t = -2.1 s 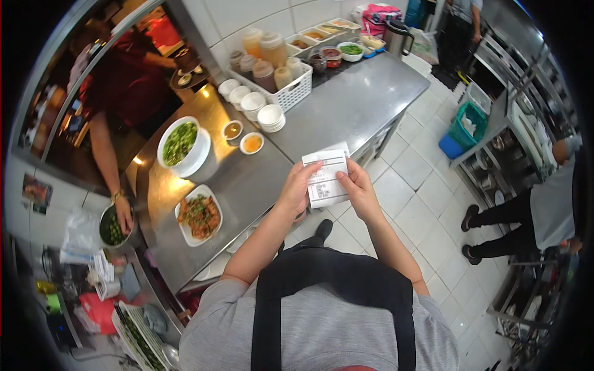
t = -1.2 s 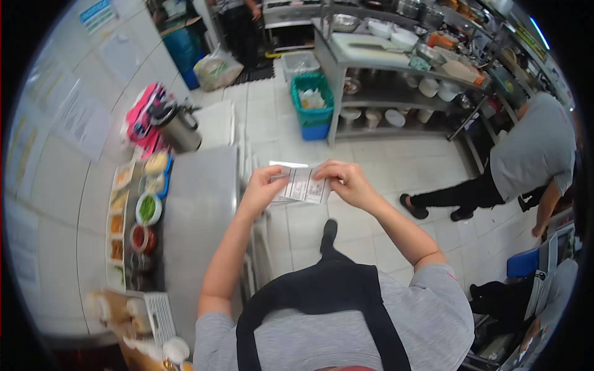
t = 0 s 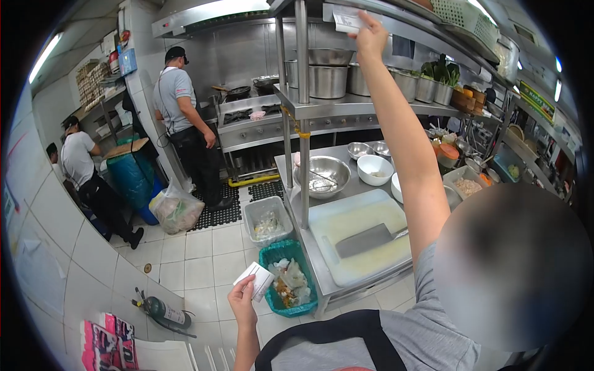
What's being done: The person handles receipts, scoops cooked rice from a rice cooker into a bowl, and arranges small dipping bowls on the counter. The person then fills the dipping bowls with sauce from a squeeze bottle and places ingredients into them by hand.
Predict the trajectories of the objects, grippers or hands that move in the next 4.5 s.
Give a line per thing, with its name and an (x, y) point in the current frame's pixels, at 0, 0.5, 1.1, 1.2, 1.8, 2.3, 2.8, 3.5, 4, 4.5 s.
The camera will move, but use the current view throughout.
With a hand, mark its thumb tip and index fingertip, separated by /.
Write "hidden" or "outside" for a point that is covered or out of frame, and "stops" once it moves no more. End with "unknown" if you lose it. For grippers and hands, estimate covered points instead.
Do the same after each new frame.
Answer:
white printed order slip: (254, 281) (400, 230) (528, 322) (528, 329) (551, 307) (557, 274) (556, 239) (556, 156) hidden hidden
left hand: (250, 280)/(252, 273) (392, 234)/(397, 213) (533, 311)/(539, 304) (531, 316)/(536, 312) (554, 298)/(554, 300) (560, 264)/(560, 263) (556, 234)/(556, 234) (542, 232)/(540, 231) (548, 241)/(545, 242) (557, 255)/(556, 256)
right hand: (362, 27)/(358, 8) (443, 172)/(440, 158) (525, 330)/(523, 331) (527, 336)/(525, 337) unknown

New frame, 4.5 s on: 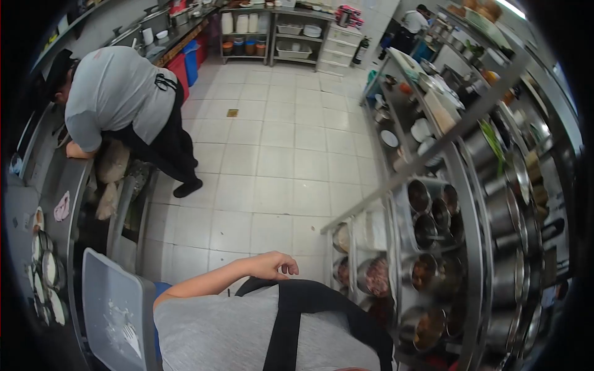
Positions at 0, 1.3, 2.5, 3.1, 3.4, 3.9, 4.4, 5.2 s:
left hand: (282, 269)/(287, 264) (239, 73)/(240, 76) (241, 29)/(240, 31) (235, 6)/(234, 5) outside/(232, 0) outside outside outside
right hand: (490, 339)/(498, 332) (286, 60)/(284, 65) (270, 22)/(269, 25) (249, 6)/(250, 6) outside outside outside outside

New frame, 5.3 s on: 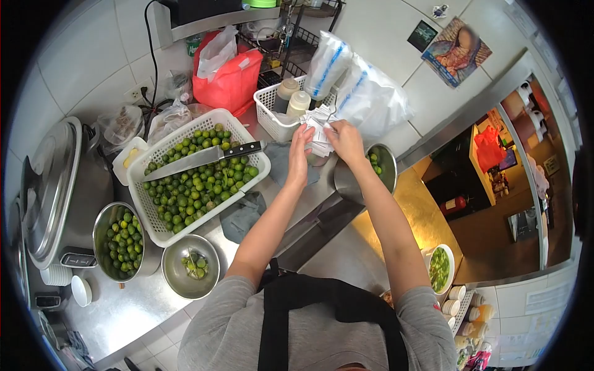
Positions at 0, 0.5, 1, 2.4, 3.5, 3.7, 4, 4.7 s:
stack of paper receipts: (318, 128) (323, 128) (323, 124) (327, 128) (323, 128) (322, 127) (321, 128) (331, 130)
left hand: (300, 130)/(306, 122) (318, 123)/(310, 106) (318, 122)/(311, 104) (324, 127)/(324, 129) (324, 135)/(323, 138) (323, 135)/(323, 138) (324, 135)/(322, 138) (323, 120)/(317, 119)
right hand: (326, 128)/(331, 123) (343, 124)/(340, 120) (329, 128)/(334, 118) (346, 113)/(348, 112) (342, 119)/(343, 117) (341, 121)/(342, 118) (339, 121)/(340, 118) (346, 113)/(349, 112)

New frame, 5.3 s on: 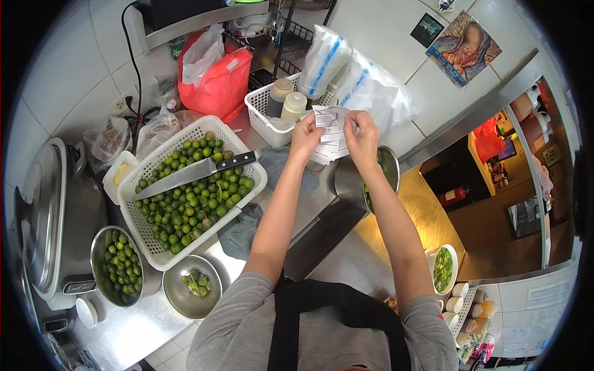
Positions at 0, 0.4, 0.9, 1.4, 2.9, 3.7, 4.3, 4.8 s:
white printed receipt: hidden hidden hidden hidden (146, 321) (320, 277) (333, 265) (334, 266)
pen: hidden hidden hidden hidden hidden (377, 273) (366, 292) (362, 286)
left hand: (324, 128)/(324, 111) (307, 138)/(298, 116) (336, 166)/(330, 138) (355, 234)/(354, 210) (150, 327)/(135, 312) (324, 288)/(332, 273) (337, 279)/(348, 260) (337, 279)/(347, 260)
right hand: (347, 120)/(348, 116) (342, 163)/(340, 150) unknown

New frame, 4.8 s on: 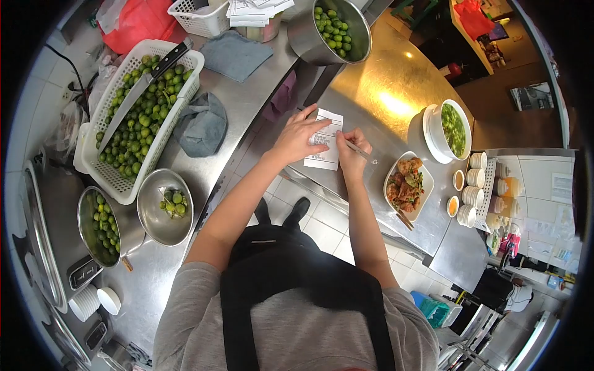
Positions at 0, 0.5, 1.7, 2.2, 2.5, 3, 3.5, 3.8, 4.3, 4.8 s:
white printed receipt: (324, 140) (324, 140) (317, 100) hidden hidden hidden hidden hidden hidden hidden
pen: (358, 150) (365, 144) (359, 110) hidden hidden hidden hidden hidden hidden hidden
left hand: (325, 147)/(330, 120) (324, 147)/(328, 114) (306, 97)/(300, 68) (162, 136)/(143, 110) (143, 139)/(132, 126) (138, 155)/(125, 135) (130, 197)/(124, 177) (152, 195)/(144, 170) (240, 159)/(229, 126) (287, 112)/(275, 90)
right hand: (339, 130)/(345, 138) (345, 122)/(350, 133) (338, 98)/(326, 92) unknown

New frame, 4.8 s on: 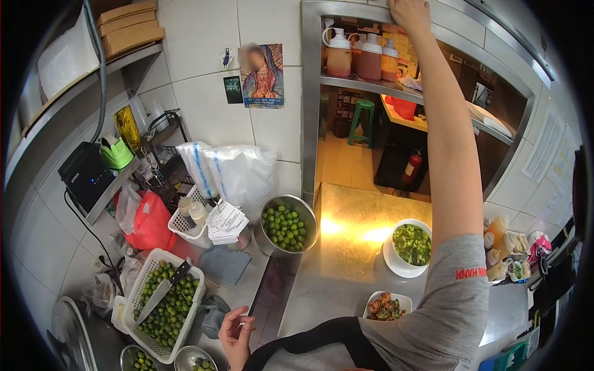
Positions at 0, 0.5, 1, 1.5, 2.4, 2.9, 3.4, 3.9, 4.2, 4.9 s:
square white plate of fried food: (387, 309) (387, 309) (387, 309) (387, 309) (382, 313) (332, 313) (323, 304) stops
white bowl of soup with greens: (411, 245) (411, 245) (411, 245) (411, 245) (411, 245) (412, 240) (412, 231) stops
round white underplate: (405, 259) (405, 259) (405, 259) (405, 259) (405, 259) (408, 256) (407, 246) stops
left hand: (249, 319)/(242, 307) (253, 327)/(245, 314) (280, 367)/(272, 348) outside/(310, 366) (361, 327)/(360, 313) (312, 331)/(306, 314) (301, 320)/(293, 303) (295, 326)/(290, 314) (303, 355)/(306, 358) (414, 356)/(417, 333)
right hand: outside outside (422, 148)/(427, 108) outside (418, 279)/(417, 272) (413, 264)/(415, 259) (414, 253)/(415, 248) (410, 266)/(411, 266) (403, 319)/(402, 324) (406, 362)/(423, 342)

